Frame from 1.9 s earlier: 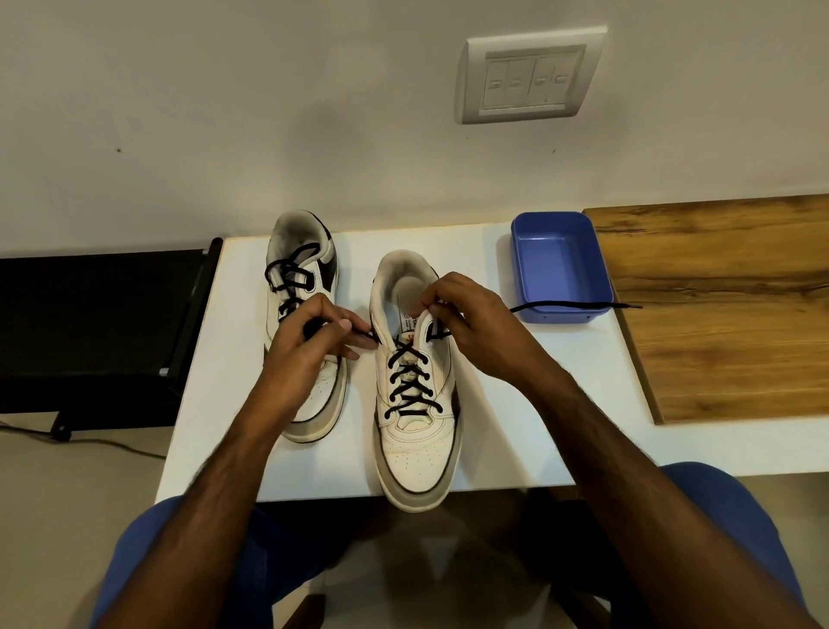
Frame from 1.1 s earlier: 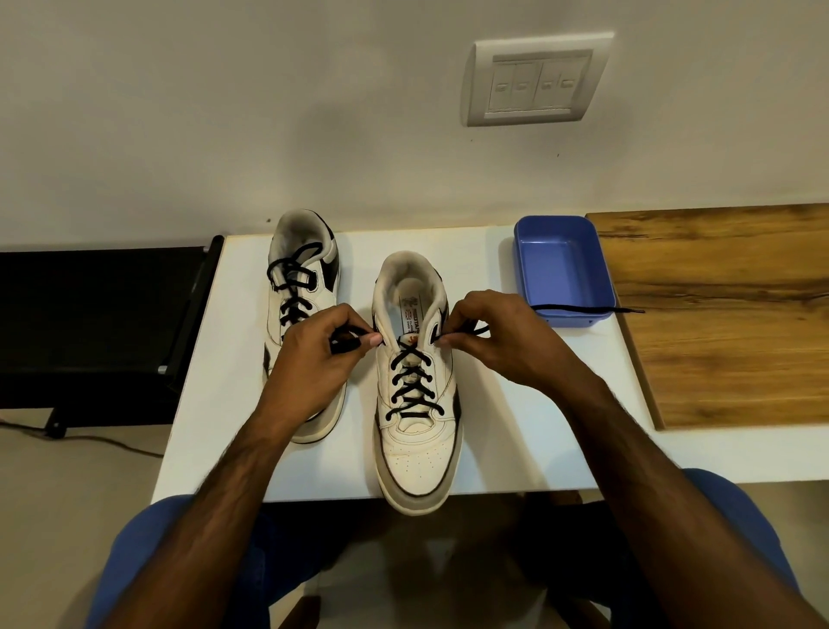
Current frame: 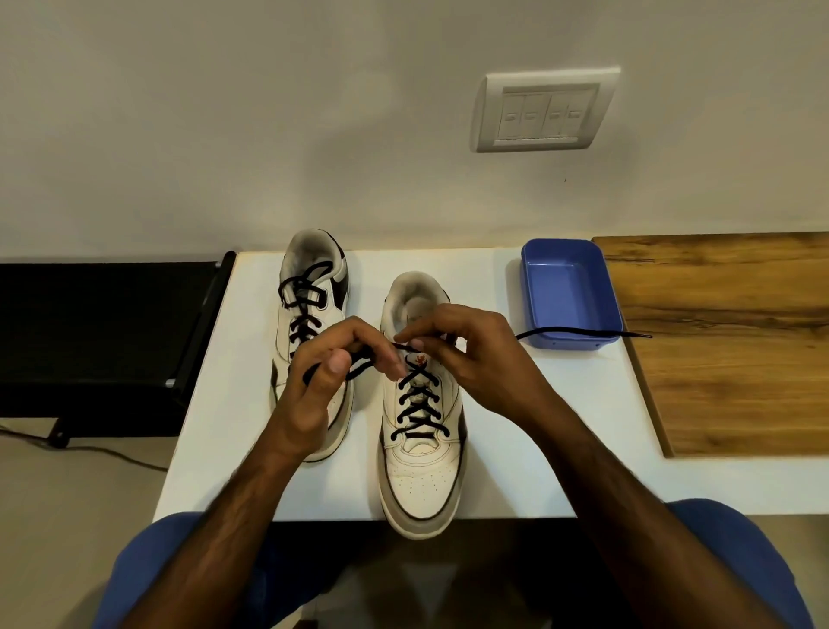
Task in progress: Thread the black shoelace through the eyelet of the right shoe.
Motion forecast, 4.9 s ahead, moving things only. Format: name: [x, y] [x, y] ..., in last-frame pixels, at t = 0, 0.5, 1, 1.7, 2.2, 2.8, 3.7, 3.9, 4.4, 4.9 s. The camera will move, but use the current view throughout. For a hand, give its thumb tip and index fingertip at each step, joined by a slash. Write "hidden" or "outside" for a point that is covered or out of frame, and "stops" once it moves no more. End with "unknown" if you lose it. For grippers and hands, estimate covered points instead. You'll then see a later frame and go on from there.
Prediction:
black shoelace: [414, 379] [420, 378] [420, 376] [427, 377] stops
left hand: [356, 333]/[394, 351] [416, 351]/[415, 321] [417, 344]/[416, 335] [434, 354]/[431, 346] [426, 349]/[427, 346] [419, 345]/[427, 344] [423, 351]/[426, 345] [428, 351]/[429, 345] [422, 348]/[444, 326] [396, 340]/[440, 323]
right hand: [418, 339]/[402, 331] [423, 341]/[431, 331] [434, 325]/[435, 328] [457, 343]/[452, 347] [456, 352]/[458, 347] [449, 352]/[454, 345] [448, 351]/[451, 348] [449, 353]/[451, 351] [503, 317]/[501, 324] [490, 322]/[495, 307]

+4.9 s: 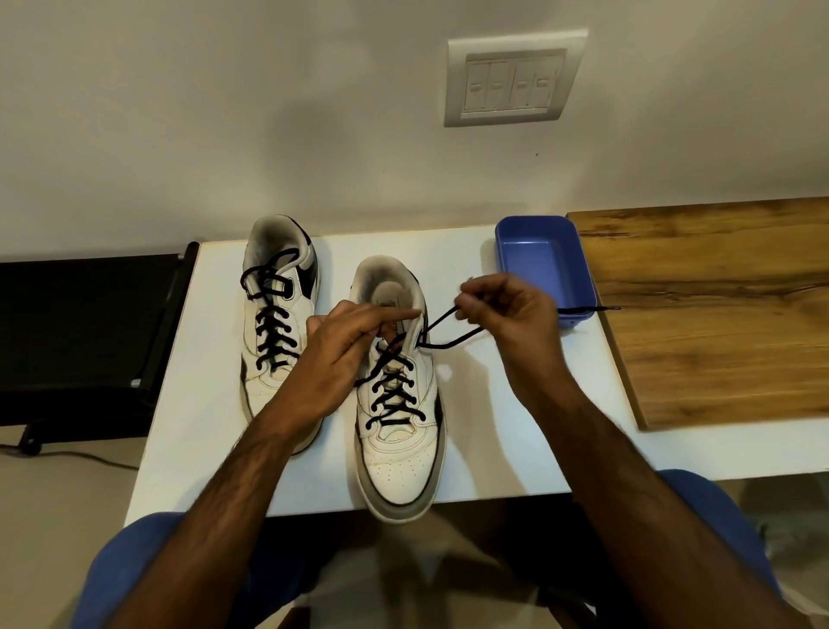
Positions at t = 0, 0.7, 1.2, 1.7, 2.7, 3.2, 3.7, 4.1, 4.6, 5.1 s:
black shoelace: [402, 361] [395, 362] [394, 361] [397, 360] [431, 347] [422, 361] [409, 355] [397, 357] [392, 362] [388, 363]
left hand: [366, 327]/[410, 308] [371, 323]/[410, 308] [371, 323]/[409, 309] [366, 322]/[409, 308] [417, 351]/[417, 345] [449, 339]/[439, 294] [408, 349]/[402, 348] [348, 312]/[366, 302] [359, 324]/[367, 314] [353, 339]/[361, 310]
right hand: [461, 304]/[465, 289] [428, 334]/[431, 331] [415, 330]/[427, 320] [466, 292]/[469, 298] [464, 316]/[466, 341] [433, 312]/[435, 338] [477, 267]/[478, 295] [427, 300]/[421, 291] [384, 327]/[380, 326] [374, 332]/[368, 331]

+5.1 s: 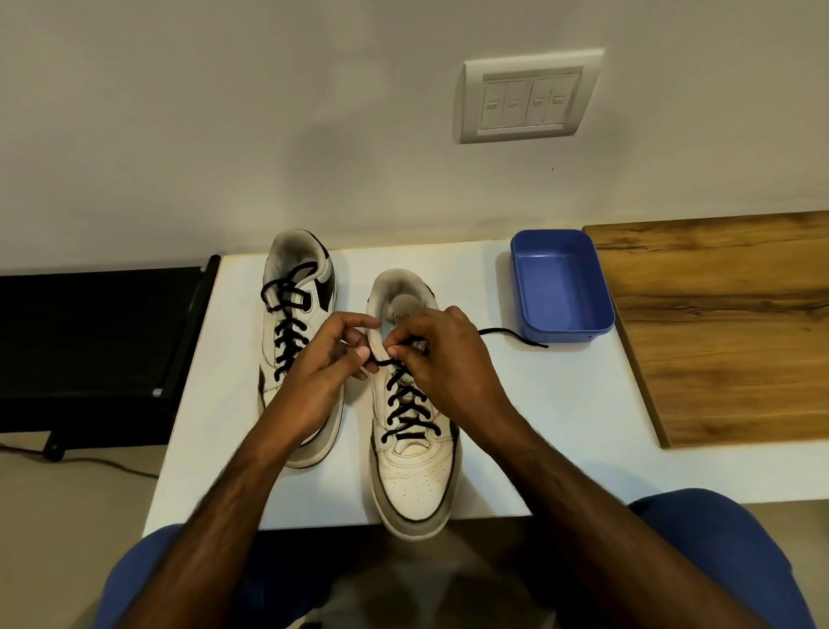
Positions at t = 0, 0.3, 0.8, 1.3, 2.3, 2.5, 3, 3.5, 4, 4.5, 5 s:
left hand: [369, 352]/[377, 324] [374, 357]/[362, 343] [340, 334]/[342, 345] [368, 355]/[365, 359] [325, 326]/[326, 345] [367, 339]/[342, 340] [334, 323]/[337, 341] [371, 355]/[367, 359] [363, 350]/[359, 356] [335, 333]/[316, 355] [356, 247]/[363, 260]
right hand: [391, 346]/[385, 345] [388, 348]/[391, 324] [395, 348]/[378, 324] [431, 328]/[407, 325] [430, 325]/[410, 328] [429, 326]/[410, 327] [429, 326]/[409, 328] [432, 358]/[444, 336] [455, 347]/[437, 336] [471, 295]/[473, 322] [367, 302]/[359, 308]

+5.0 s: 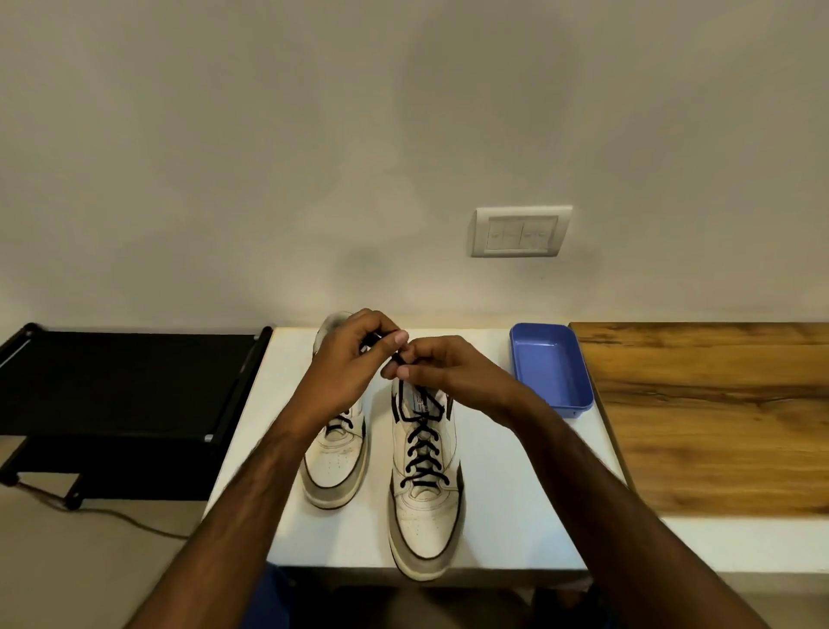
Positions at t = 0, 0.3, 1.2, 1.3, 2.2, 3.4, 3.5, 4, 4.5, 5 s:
white sneaker with black trim: [425, 467] [425, 467] [425, 467] [425, 467] [425, 467] [337, 427] [336, 428] [289, 431] outside [43, 543]
white sneaker with black trim: [337, 415] [337, 415] [337, 415] [337, 415] [337, 415] [406, 402] [404, 404] [371, 419] [10, 546] [90, 536]
black shoelace: [421, 421] [424, 411] [422, 428] [422, 426] [423, 445] [316, 402] [314, 402] [261, 387] outside [10, 509]
left hand: [401, 329]/[404, 338] [409, 357]/[416, 342] [403, 363]/[401, 377] [406, 372]/[404, 380] [440, 387]/[431, 387] [393, 484]/[385, 441] [404, 484]/[391, 442] [284, 474]/[294, 417] outside outside/[19, 573]
right hand: [403, 367]/[396, 371] [423, 342]/[420, 337] [427, 385]/[426, 390] [424, 383]/[422, 385] [433, 324]/[408, 328] [451, 440]/[430, 405] [466, 451]/[437, 418] [372, 452]/[371, 423] outside/[4, 553] [23, 591]/[52, 560]

